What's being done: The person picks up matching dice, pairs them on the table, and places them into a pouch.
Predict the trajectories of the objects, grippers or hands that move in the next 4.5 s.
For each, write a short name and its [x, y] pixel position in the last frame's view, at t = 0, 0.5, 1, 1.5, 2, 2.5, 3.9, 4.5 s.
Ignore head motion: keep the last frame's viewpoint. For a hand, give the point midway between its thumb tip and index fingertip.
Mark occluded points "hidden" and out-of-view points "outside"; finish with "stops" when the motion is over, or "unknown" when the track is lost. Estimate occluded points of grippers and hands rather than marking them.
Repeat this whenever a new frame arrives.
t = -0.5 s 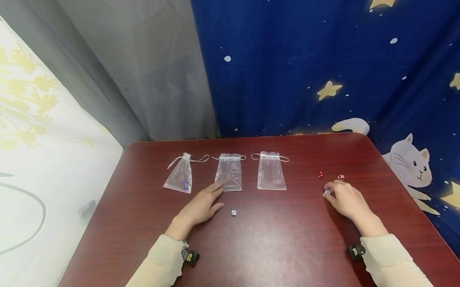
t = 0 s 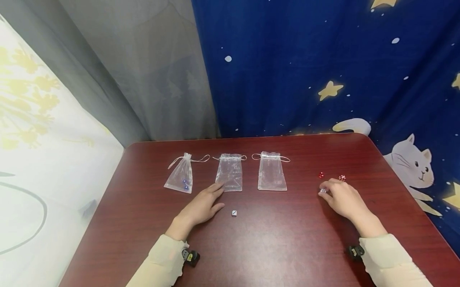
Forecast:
white die: [323, 191] [315, 187] [310, 185] [300, 189] [289, 189] [278, 192] [256, 199] [252, 202]
right hand: [316, 193] [309, 188] [303, 187] [294, 190] [282, 190] [271, 192] [249, 202] [245, 205]

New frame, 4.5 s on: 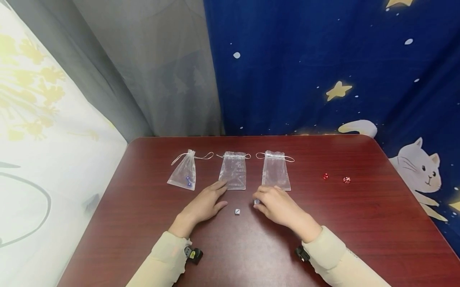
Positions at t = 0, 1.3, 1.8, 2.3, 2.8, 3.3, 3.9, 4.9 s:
left hand: [224, 195] [223, 184] [218, 167] [221, 160] [222, 156] [223, 156] [223, 161] [220, 151]
right hand: [249, 204] [246, 208] [242, 209] stops

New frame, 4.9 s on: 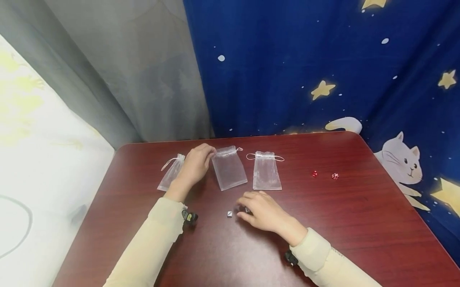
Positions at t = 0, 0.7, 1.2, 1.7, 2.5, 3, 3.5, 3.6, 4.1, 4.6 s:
white die: [229, 214] [229, 214] [229, 214] [229, 214] [229, 213] [229, 213] [231, 206] [232, 203] [234, 190] [234, 180]
sheer white drawstring pouch: [229, 168] [224, 171] [220, 174] [218, 176] [218, 177] [218, 178] stops
left hand: [210, 154] [206, 156] [202, 159] [200, 161] unknown
right hand: [233, 211] [230, 211] [227, 213] [224, 216] [225, 218] [226, 217] [226, 207] [226, 204] [230, 192] [229, 181]

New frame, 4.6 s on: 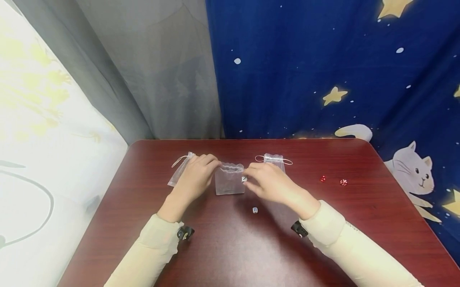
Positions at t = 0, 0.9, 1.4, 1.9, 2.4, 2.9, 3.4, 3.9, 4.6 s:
white die: [244, 179] [233, 167] [229, 191] stops
right hand: [239, 180] [228, 169] [226, 169] [233, 169] [246, 171] [254, 177] [254, 187] [253, 196] [249, 208]

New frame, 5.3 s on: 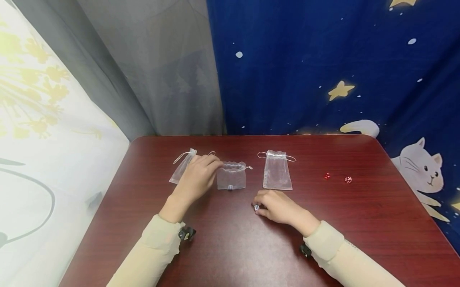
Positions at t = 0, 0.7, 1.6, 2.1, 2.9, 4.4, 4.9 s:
white die: [257, 207] [260, 184] [253, 167] [245, 165] [236, 186] [239, 182] [231, 183]
left hand: [218, 166] [217, 166] [218, 167] [220, 167] [221, 168] [208, 159] [198, 160]
right hand: [251, 211] [254, 187] [246, 168] [238, 166] [236, 166] [249, 159] [255, 159]

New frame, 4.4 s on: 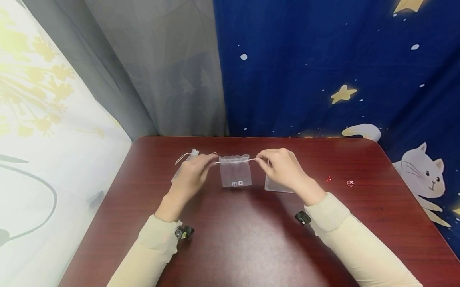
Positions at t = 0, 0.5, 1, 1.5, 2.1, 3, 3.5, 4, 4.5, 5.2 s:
white die: [241, 183] [233, 184] [229, 188] [228, 179] stops
white die: [234, 184] [228, 184] [223, 187] [223, 179] stops
sheer white drawstring pouch: [236, 171] [230, 173] [227, 177] [229, 168] stops
left hand: [211, 160] [201, 160] [198, 165] [203, 160] [239, 183] [261, 193] [268, 195] [269, 197] [268, 199] unknown
right hand: [252, 160] [257, 160] [251, 163] [250, 156] [260, 169] [285, 179] [295, 179] [310, 178] [322, 176] [326, 177]

